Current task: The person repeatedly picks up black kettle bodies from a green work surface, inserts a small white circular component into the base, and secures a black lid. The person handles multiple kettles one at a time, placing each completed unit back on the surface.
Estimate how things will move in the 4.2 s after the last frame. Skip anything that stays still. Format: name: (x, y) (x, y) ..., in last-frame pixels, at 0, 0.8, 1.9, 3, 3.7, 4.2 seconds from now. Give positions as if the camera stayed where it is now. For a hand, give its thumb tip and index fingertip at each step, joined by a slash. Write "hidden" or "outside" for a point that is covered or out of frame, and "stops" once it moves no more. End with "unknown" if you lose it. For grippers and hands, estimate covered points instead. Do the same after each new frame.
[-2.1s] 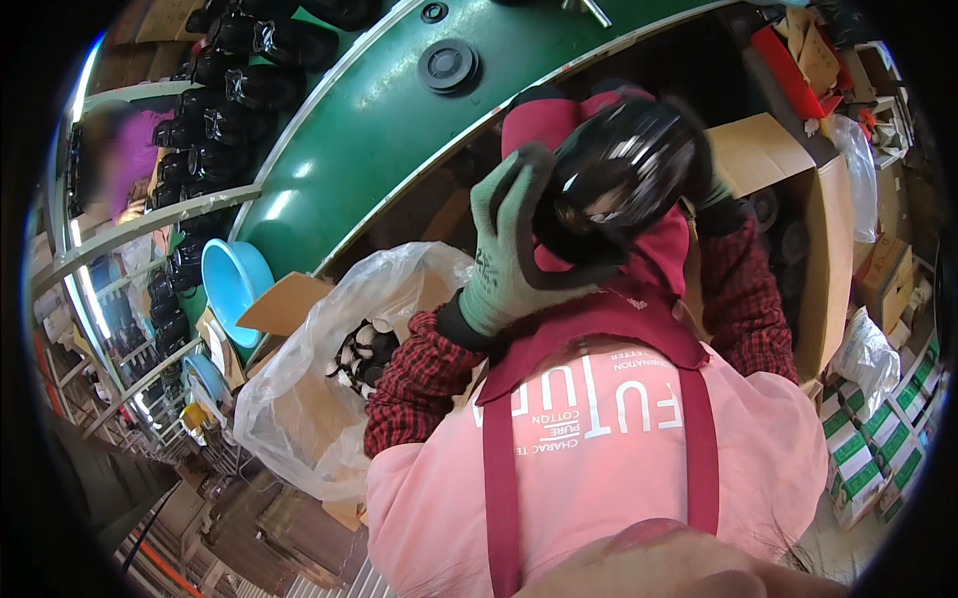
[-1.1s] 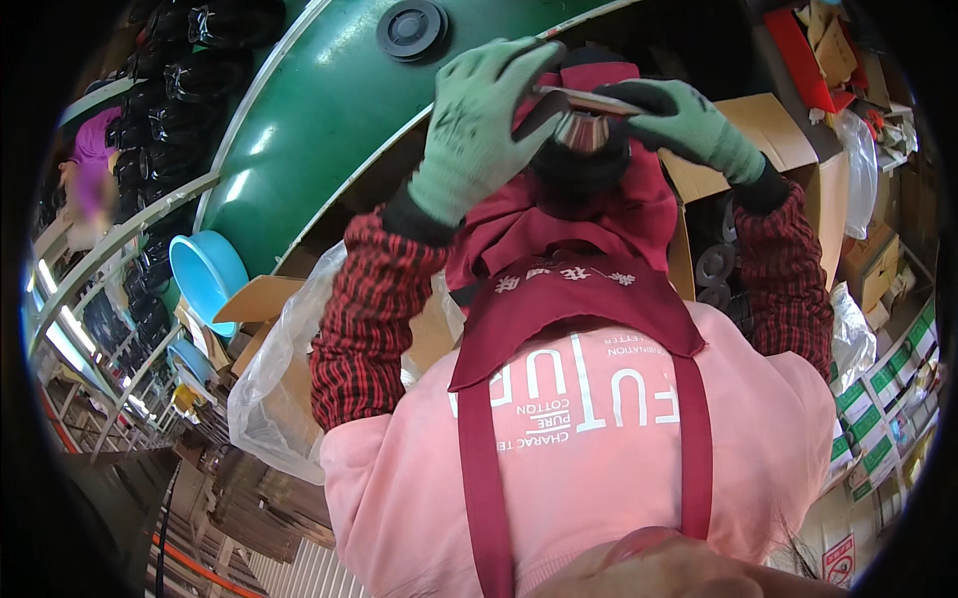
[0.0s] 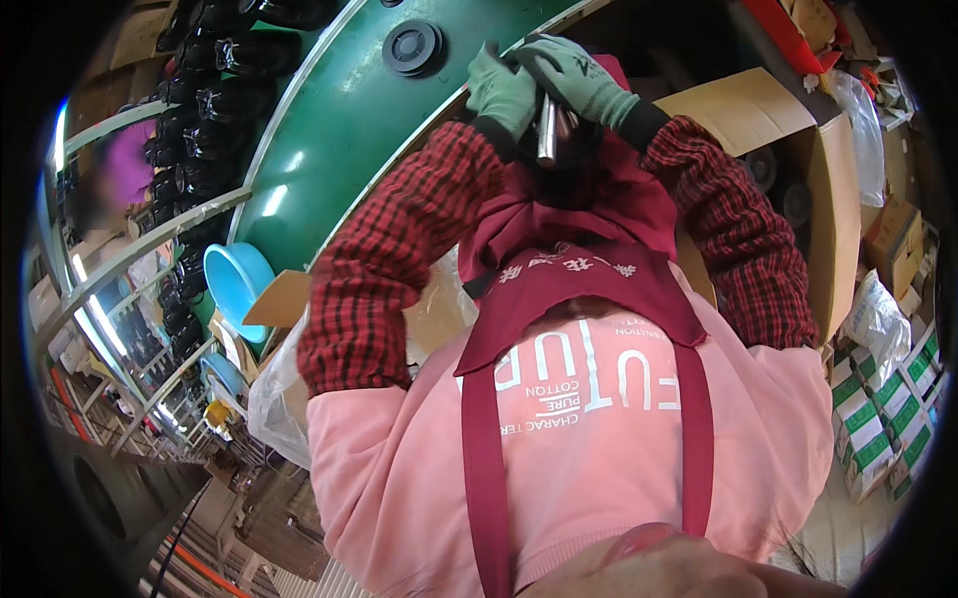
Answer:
metal T-handle socket wrench: (548, 120) (556, 116) (545, 118) (581, 119) (578, 139) (587, 146)
left hand: (528, 58)/(491, 46) (551, 125)/(502, 117) (528, 118)/(551, 98) (568, 147)/(559, 105) (559, 165)/(561, 124) (583, 173)/(587, 144)
right hand: (531, 68)/(518, 46) (504, 88)/(501, 81) (547, 126)/(575, 115) (604, 116)/(582, 91) (595, 141)/(607, 139) (603, 171)/(598, 167)

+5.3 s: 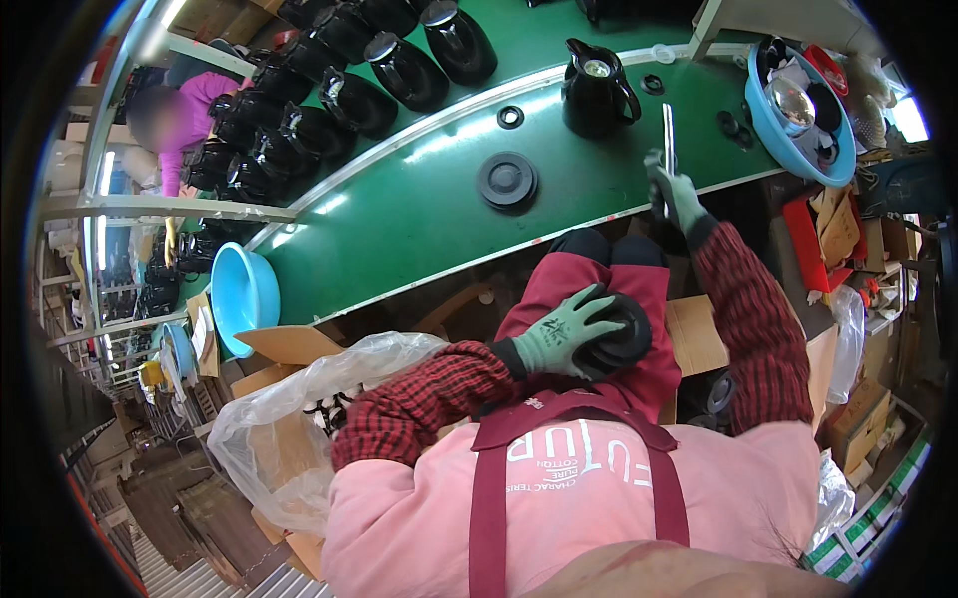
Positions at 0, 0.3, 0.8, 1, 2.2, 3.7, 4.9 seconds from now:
black kettle: (611, 335) (565, 308) (495, 325) (493, 345) (430, 249) (428, 249) (430, 262)
metal T-handle socket wrench: (666, 157) (643, 140) (641, 153) stops
chrome-topped kettle lid: hidden hidden hidden hidden hidden (411, 188) (432, 220)
left hand: (589, 374)/(621, 324) (552, 354)/(536, 308) (495, 345)/(513, 301) (502, 355)/(513, 312) (392, 372)/(372, 366) (431, 250)/(417, 192) (426, 266)/(441, 229)
right hand: (642, 167)/(650, 186) (632, 161)/(639, 180) (555, 341)/(556, 313) (558, 366)/(557, 336) (484, 258)/(487, 234) (461, 262)/(466, 231) (467, 251)/(468, 229)

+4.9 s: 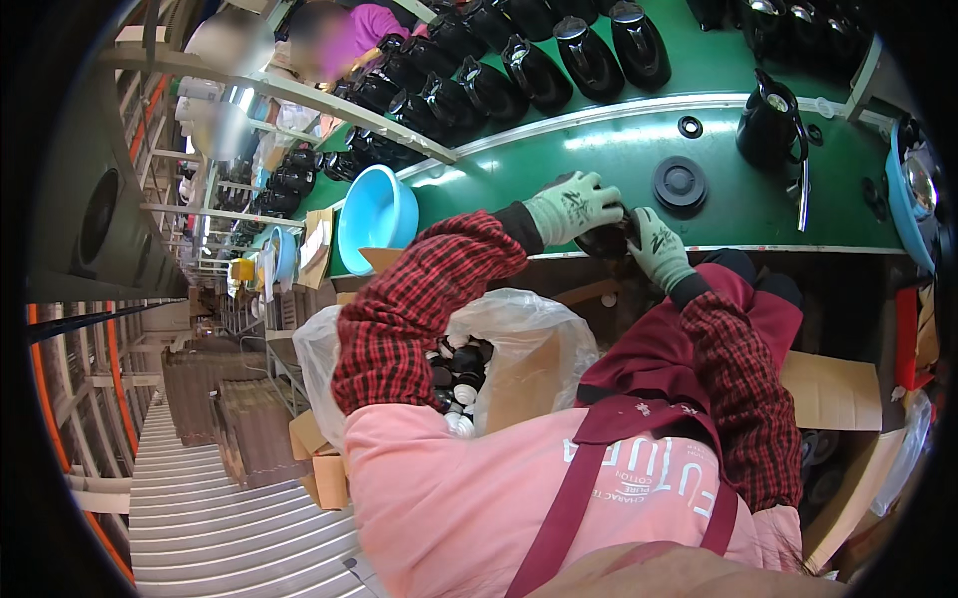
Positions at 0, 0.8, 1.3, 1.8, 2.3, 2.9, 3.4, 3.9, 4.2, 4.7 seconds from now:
black kettle: (605, 230) (604, 220) (675, 134) (684, 38) stops
chrome-topped kettle lid: (596, 200) (580, 191) (690, 98) (692, 21) (719, 24) hidden hidden hidden hidden hidden
black kettle: (766, 27) (766, 27) (766, 27) (766, 27) (782, 44) (738, 131) (671, 351) (657, 365) (638, 334) (584, 301)
left hand: (592, 236)/(619, 205) (585, 242)/(596, 190) (610, 137)/(597, 80) (627, 206)/(602, 178) (635, 205)/(610, 175) (640, 208)/(614, 163) (622, 349)/(629, 318) (603, 366)/(621, 342) (610, 352)/(626, 330) (576, 322)/(566, 296)
right hand: (628, 237)/(635, 216) (620, 247)/(625, 224) (700, 146)/(700, 144) (692, 53)/(701, 55) (791, 35)/(781, 8) (811, 145)/(800, 96) (728, 357)/(726, 320) (709, 390)/(721, 338) (697, 361)/(700, 312) (662, 199)/(661, 149)

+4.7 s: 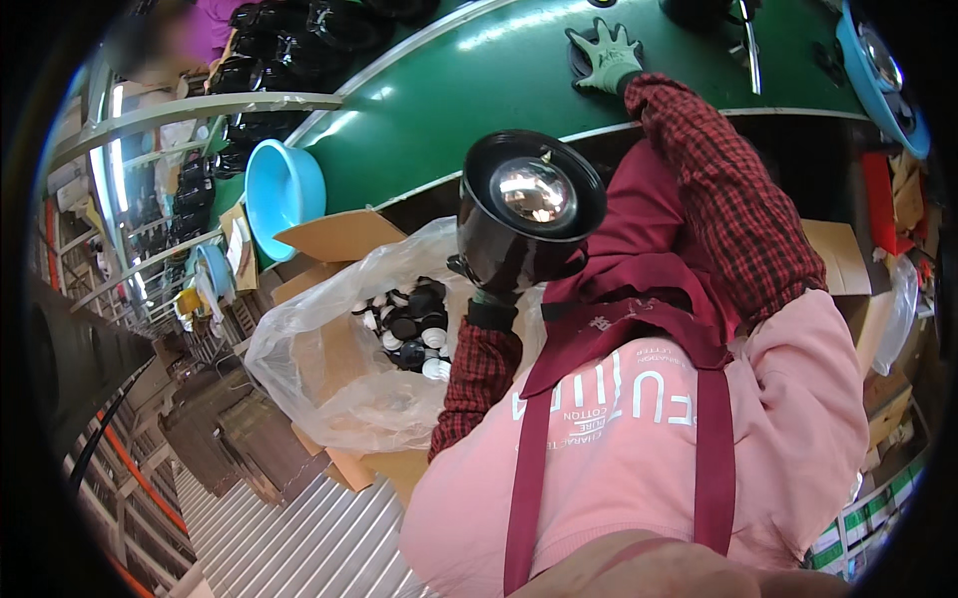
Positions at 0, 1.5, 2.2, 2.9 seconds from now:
black kettle: (521, 212) (623, 241) (620, 214) (625, 236)
round black base cap: (596, 57) (726, 249) (731, 214) (744, 258)
left hand: (520, 238)/(499, 214) (574, 228)/(579, 179) (542, 224)/(543, 188) (572, 218)/(612, 197)
right hand: (577, 79)/(563, 28) (740, 188)/(681, 218) (739, 216)/(711, 153) (734, 279)/(739, 217)

